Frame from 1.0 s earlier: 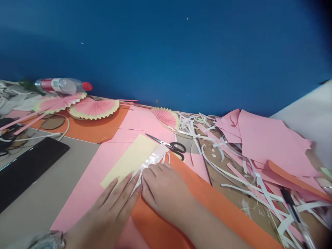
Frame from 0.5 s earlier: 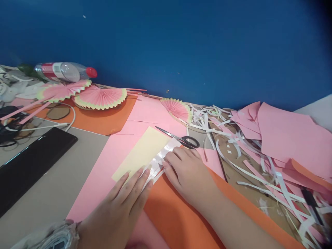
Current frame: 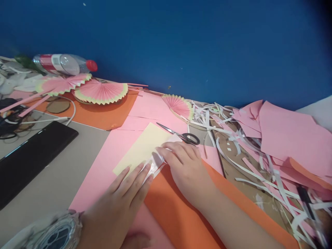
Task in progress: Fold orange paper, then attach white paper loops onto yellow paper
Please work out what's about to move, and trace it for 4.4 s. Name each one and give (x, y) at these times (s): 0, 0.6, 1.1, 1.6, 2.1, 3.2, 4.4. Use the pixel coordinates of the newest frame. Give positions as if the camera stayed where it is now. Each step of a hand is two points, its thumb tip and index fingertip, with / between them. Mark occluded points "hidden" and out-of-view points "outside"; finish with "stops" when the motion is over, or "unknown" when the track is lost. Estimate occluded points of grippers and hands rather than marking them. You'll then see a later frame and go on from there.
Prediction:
left hand: (149, 228)/(153, 177) (149, 228)/(155, 178) (147, 228)/(154, 178) (152, 230)/(154, 178) (153, 233)/(155, 180) (147, 210)/(151, 165) (142, 238)/(158, 177)
right hand: (170, 157)/(160, 150) (163, 166)/(165, 166) (163, 163)/(167, 167) (161, 164)/(166, 167) (161, 163)/(166, 168) (163, 163)/(167, 168) (168, 156)/(173, 163)

